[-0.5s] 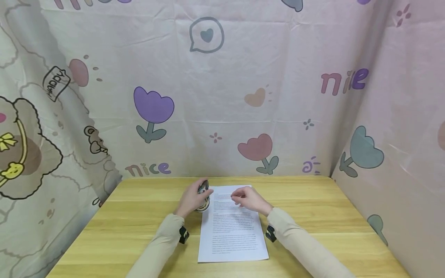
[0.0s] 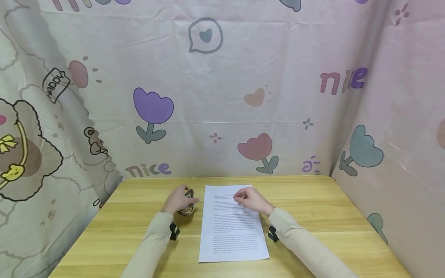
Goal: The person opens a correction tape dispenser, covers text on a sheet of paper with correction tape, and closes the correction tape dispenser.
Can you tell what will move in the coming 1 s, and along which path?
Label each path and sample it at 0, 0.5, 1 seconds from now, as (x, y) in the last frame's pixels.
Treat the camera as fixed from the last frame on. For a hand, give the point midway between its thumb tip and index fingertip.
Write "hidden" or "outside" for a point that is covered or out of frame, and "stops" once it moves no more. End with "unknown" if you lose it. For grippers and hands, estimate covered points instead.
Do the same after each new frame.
brown correction tape dispenser: (186, 203) (178, 207) (172, 209)
left hand: (188, 196) (179, 202) (170, 204)

